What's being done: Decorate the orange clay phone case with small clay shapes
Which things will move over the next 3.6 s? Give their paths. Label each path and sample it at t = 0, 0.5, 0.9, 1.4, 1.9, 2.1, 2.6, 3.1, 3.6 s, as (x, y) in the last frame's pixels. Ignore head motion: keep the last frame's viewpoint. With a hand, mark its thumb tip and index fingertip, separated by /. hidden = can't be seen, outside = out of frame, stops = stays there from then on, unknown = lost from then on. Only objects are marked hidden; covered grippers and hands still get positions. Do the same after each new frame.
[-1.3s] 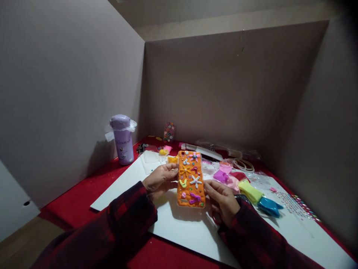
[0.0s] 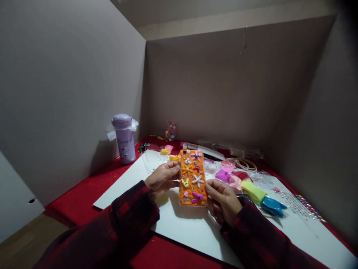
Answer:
orange clay phone case: (193, 178) (192, 179) (189, 182) stops
left hand: (183, 166)/(184, 169) (183, 167)/(185, 165) (180, 161)/(182, 162) (179, 161)/(181, 162) (175, 156)/(181, 163) (176, 158)/(178, 161) (174, 156)/(176, 160) (175, 157)/(176, 159) (178, 162)/(177, 157)

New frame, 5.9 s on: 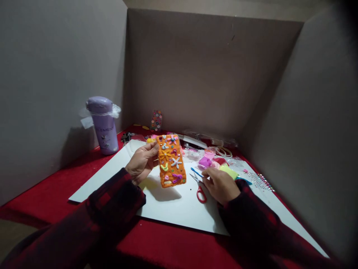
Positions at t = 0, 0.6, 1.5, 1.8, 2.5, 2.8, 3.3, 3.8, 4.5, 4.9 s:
orange clay phone case: (171, 160) (172, 165) (178, 175) stops
thin blue sculpting tool: (200, 175) (202, 171) (181, 160) (181, 160) (180, 161) (180, 161) (182, 160) stops
left hand: (162, 145)/(164, 143) (165, 149)/(166, 150) (172, 154)/(179, 154) stops
right hand: (205, 176)/(203, 178) (208, 174)/(206, 175) (185, 165)/(183, 163) (185, 165)/(182, 162) (182, 166)/(180, 163) (184, 165)/(182, 165) (185, 164)/(184, 163) stops

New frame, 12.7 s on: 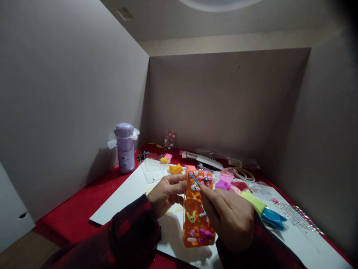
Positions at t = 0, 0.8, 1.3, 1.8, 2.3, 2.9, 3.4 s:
orange clay phone case: (199, 208) (198, 208) (198, 207) (197, 207) (193, 197) (185, 185) (187, 188)
thin blue sculpting tool: (200, 186) (200, 186) (198, 187) (198, 188) (230, 185) (213, 203) (210, 198)
left hand: (189, 183)/(197, 178) (188, 181)/(196, 177) (188, 181)/(196, 177) (187, 180)/(196, 177) (183, 174)/(188, 172) (176, 167)/(177, 168) (176, 168)/(180, 170)
right hand: (204, 192)/(200, 187) (204, 193)/(202, 188) (203, 194)/(199, 189) (203, 195)/(200, 192) (234, 192)/(233, 187) (218, 207)/(213, 206) (213, 201)/(208, 196)

